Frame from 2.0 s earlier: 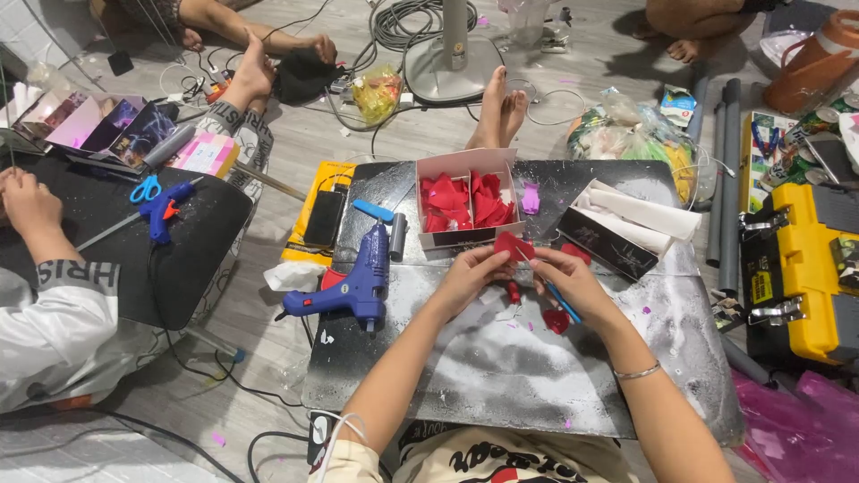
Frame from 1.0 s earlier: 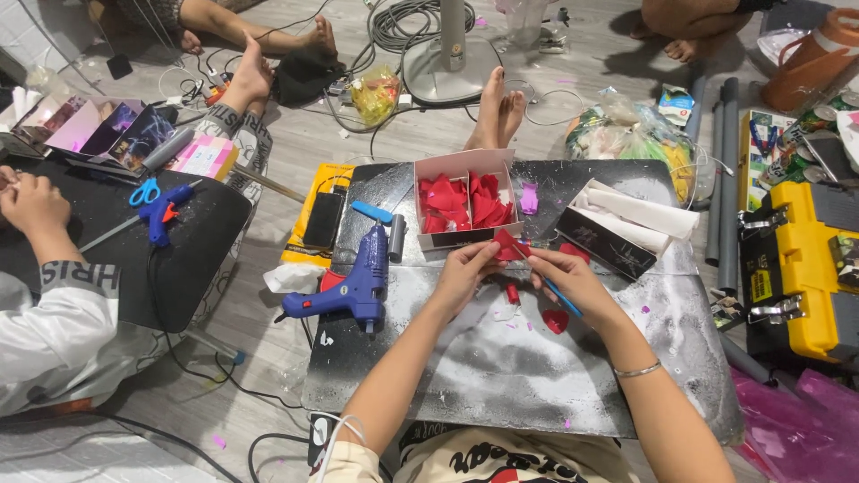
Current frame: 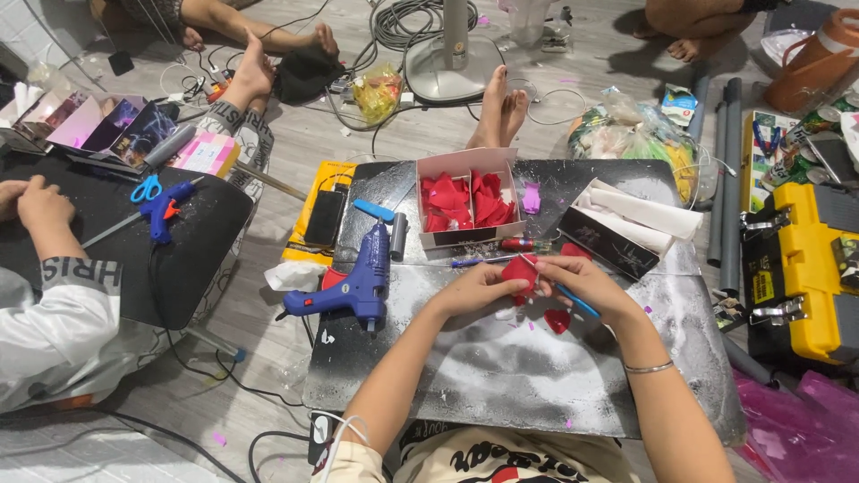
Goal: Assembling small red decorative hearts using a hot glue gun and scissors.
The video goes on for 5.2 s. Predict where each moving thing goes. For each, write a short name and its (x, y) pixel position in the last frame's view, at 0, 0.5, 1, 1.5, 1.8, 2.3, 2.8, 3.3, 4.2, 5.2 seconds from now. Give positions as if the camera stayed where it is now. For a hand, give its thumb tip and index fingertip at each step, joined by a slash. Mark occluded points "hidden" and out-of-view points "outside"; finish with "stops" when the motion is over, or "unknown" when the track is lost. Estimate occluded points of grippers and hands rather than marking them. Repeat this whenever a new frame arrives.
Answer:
left hand: (531, 289)/(531, 294) (531, 294)/(533, 310) (533, 307)/(535, 322) (527, 308)/(530, 322) (528, 310)/(531, 321) (518, 295)/(526, 296) (520, 287)/(528, 286) (522, 294)/(528, 293) (527, 289)/(530, 297) (528, 288)/(534, 300)
right hand: (540, 265)/(525, 259) (541, 270)/(524, 270) (539, 270)/(525, 270) (536, 271)/(522, 270) (558, 252)/(544, 246) (530, 287)/(513, 271) (534, 281)/(521, 269) (531, 280)/(520, 274) (527, 279)/(512, 275) (527, 276)/(525, 291)

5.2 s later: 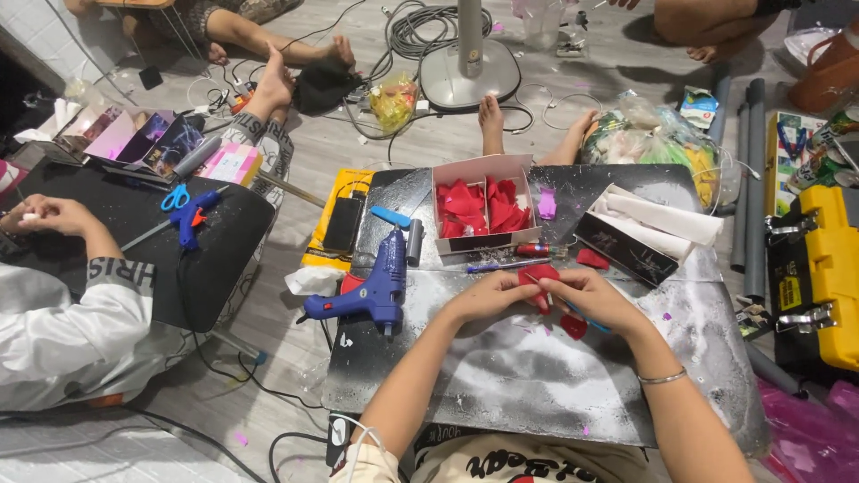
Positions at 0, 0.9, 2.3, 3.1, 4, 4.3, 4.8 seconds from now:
red heart-shaped petal: (538, 278) (525, 260) (523, 257) (529, 262) (532, 276) (529, 275) (526, 264)
thin blue-handled craft tool: (580, 314) (575, 305) (578, 285) (561, 307) (584, 325) (586, 318) (589, 307)
left hand: (545, 294)/(551, 307) (530, 274)/(539, 281) (524, 270)/(533, 282) (528, 277)/(537, 284) (536, 298)/(541, 309) (534, 286)/(541, 294) (527, 277)/(535, 288)
right hand: (545, 283)/(542, 297) (540, 276)/(527, 262) (568, 245)/(559, 234) (536, 270)/(532, 283) (534, 280)/(534, 299) (539, 273)/(531, 275) (548, 273)/(540, 252)

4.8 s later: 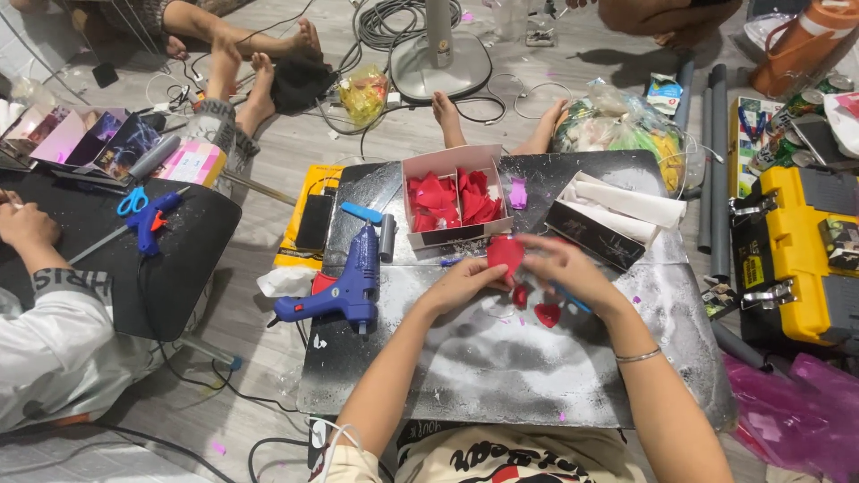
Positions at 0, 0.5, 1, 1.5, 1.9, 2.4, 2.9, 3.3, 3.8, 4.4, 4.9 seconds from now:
red heart-shaped petal: (503, 254) (514, 274) (510, 267) (500, 247) stops
thin blue-handled craft tool: (566, 294) (569, 315) hidden hidden hidden hidden hidden hidden hidden hidden hidden
left hand: (505, 267)/(513, 278) (514, 289)/(519, 302) (515, 278)/(520, 292) (501, 258)/(511, 268) (497, 260)/(510, 270) (501, 266)/(511, 274) (495, 262)/(507, 269) (494, 261)/(507, 269) (495, 259)/(508, 268) (494, 260)/(505, 267) (501, 265)/(512, 270)
right hand: (525, 262)/(517, 241) (516, 272)/(514, 285) (519, 264)/(511, 256) (513, 267)/(515, 232) (502, 269)/(513, 237) (504, 268)/(516, 233) stops

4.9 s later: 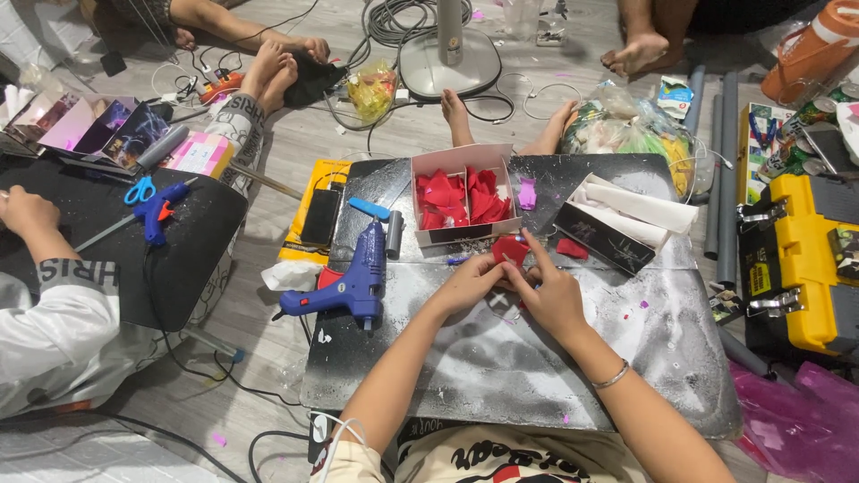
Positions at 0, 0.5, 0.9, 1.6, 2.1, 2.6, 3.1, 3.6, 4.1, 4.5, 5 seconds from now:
red heart-shaped petal: (510, 250) (506, 249) (502, 247) (501, 249) (500, 251) (512, 253) (514, 252) (508, 253) (510, 254) (493, 257) (494, 280)
thin blue-handled craft tool: hidden hidden hidden hidden hidden (570, 309) (571, 286) (556, 294) (557, 289) (563, 298) (553, 313)
left hand: (507, 266)/(518, 271) (508, 262)/(520, 269) (501, 264)/(512, 268) (500, 263)/(512, 263) (502, 260)/(513, 265) (516, 261)/(525, 272) (513, 263)/(520, 274) (503, 256)/(515, 271) (502, 255)/(508, 238) (492, 249)/(499, 232) (503, 270)/(519, 252)
right hand: (507, 268)/(523, 228) (515, 262)/(522, 229) (507, 270)/(514, 233) (507, 271)/(512, 233) (525, 261)/(533, 228) (530, 264)/(514, 254) (550, 239)/(539, 225) (530, 262)/(515, 249) (537, 252)/(523, 241) (533, 265)/(521, 232) (519, 284)/(500, 268)

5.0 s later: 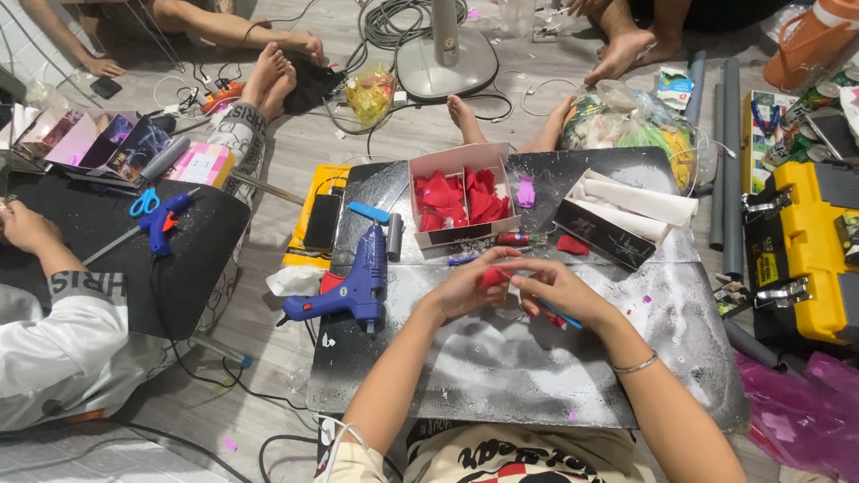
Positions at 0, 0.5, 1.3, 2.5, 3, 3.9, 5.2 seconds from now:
red heart-shaped petal: (493, 278) (462, 300) (498, 253) (514, 267) (514, 268) (512, 265) (507, 251)
thin blue-handled craft tool: (552, 309) (553, 316) (539, 304) (566, 299) (567, 294) (569, 298) (559, 301)
left hand: (502, 267)/(516, 249) (498, 253)/(509, 255) (467, 222)/(511, 235) (513, 267)/(509, 263) (514, 268)/(507, 267) (513, 265)/(510, 261) (508, 265)/(498, 238)
right hand: (517, 281)/(498, 266) (511, 290)/(489, 273) (521, 262)/(510, 241) (530, 264)/(510, 252) (533, 259)/(515, 251) (531, 266)/(513, 252) (522, 269)/(509, 246)

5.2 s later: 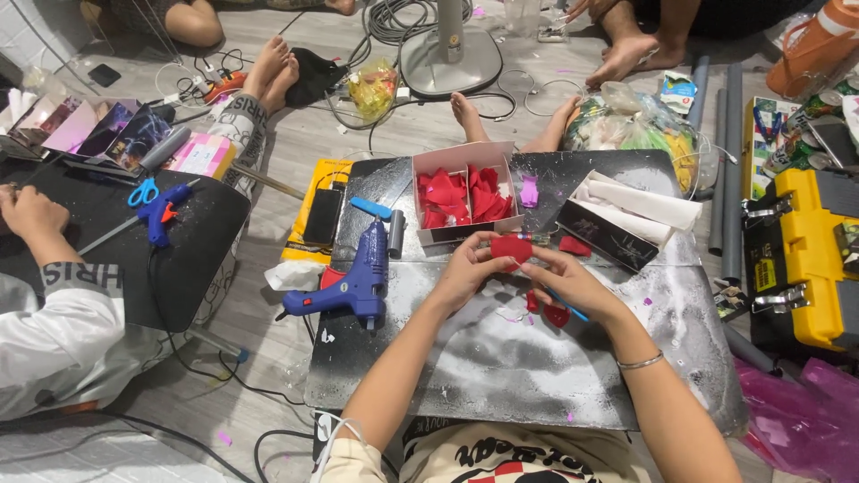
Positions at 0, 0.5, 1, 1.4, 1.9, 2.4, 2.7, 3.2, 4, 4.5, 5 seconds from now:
thin blue-handled craft tool: (561, 301) (569, 306) (534, 245) (551, 272) (552, 234) (554, 267) (546, 269) (548, 270) (546, 272) (556, 264) hidden
left hand: (512, 264)/(502, 236) (517, 264)/(502, 238) (499, 248)/(487, 228) (510, 264)/(501, 236) (506, 257)/(495, 234) (503, 252)/(492, 231) (502, 253)/(493, 231) (504, 260)/(498, 236) (506, 258)/(500, 238) (506, 257)/(497, 236) (495, 251)/(495, 241)
right hand: (525, 268)/(512, 245) (530, 261)/(517, 249) (543, 250)/(540, 244) (520, 268)/(513, 246) (562, 235)/(558, 218) (525, 266)/(518, 234) (517, 273)/(512, 240) (523, 265)/(510, 247) (521, 268)/(508, 251) (526, 256)/(516, 243) (525, 269)/(517, 230)

